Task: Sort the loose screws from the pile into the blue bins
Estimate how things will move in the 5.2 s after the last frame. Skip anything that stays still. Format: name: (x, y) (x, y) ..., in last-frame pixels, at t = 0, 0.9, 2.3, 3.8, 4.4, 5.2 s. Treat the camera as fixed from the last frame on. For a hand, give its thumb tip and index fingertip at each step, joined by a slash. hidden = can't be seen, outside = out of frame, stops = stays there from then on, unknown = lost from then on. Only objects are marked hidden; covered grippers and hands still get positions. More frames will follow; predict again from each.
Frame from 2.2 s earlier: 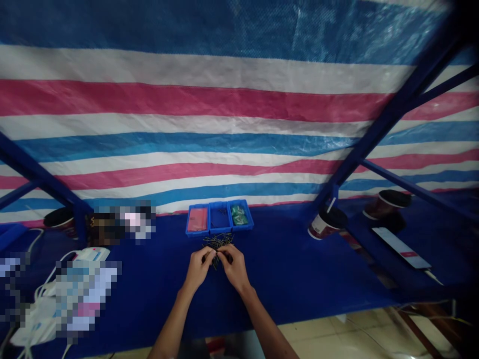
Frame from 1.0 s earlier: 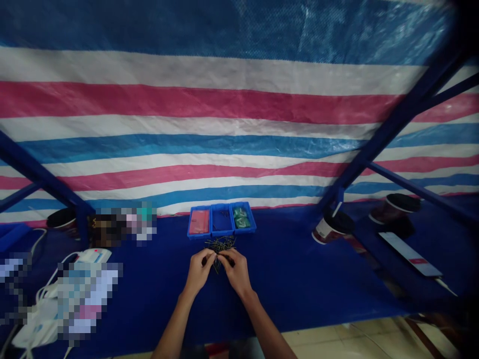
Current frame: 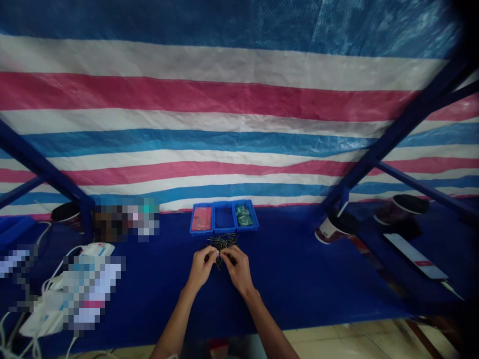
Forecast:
small dark screw: (219, 252) (221, 253) (240, 228) hidden hidden hidden
small dark screw: hidden hidden hidden (237, 249) (222, 249) (219, 252)
left hand: (218, 250)/(219, 259) (220, 252)/(219, 260) (215, 249)/(217, 256) (213, 248)/(215, 254) (219, 252)/(221, 247) (218, 252)/(219, 252)
right hand: (223, 253)/(219, 253) (225, 251)/(223, 258) (240, 228)/(238, 228) (240, 248)/(239, 251) (228, 252)/(225, 255) (223, 254)/(220, 252)

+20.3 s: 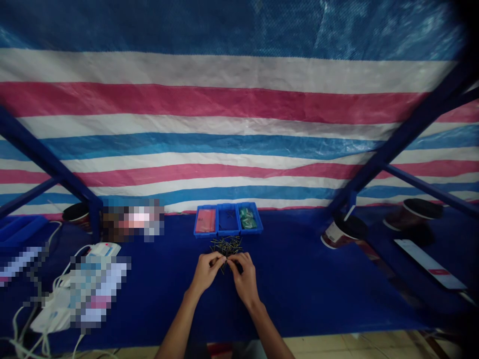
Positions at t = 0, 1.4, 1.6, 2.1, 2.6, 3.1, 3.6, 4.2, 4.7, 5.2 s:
small dark screw: (226, 258) (227, 259) (228, 260) (236, 255) (238, 224) hidden hidden hidden hidden hidden
small dark screw: hidden hidden hidden hidden hidden hidden hidden (238, 254) (226, 258) (223, 255)
left hand: (225, 257)/(223, 267) (225, 257)/(223, 267) (224, 257)/(223, 267) (218, 251)/(218, 262) (218, 250)/(218, 261) (218, 250)/(218, 261) (219, 251)/(218, 261) (219, 251)/(219, 262) (218, 250)/(220, 254) (222, 253)/(222, 260)
right hand: (230, 259)/(227, 260) (231, 258)/(228, 263) (231, 258)/(230, 267) (238, 254)/(237, 257) (239, 225)/(238, 221) (249, 256)/(246, 253) (244, 253)/(242, 250) (241, 251)/(239, 255) (230, 256)/(226, 259) (227, 255)/(223, 256)

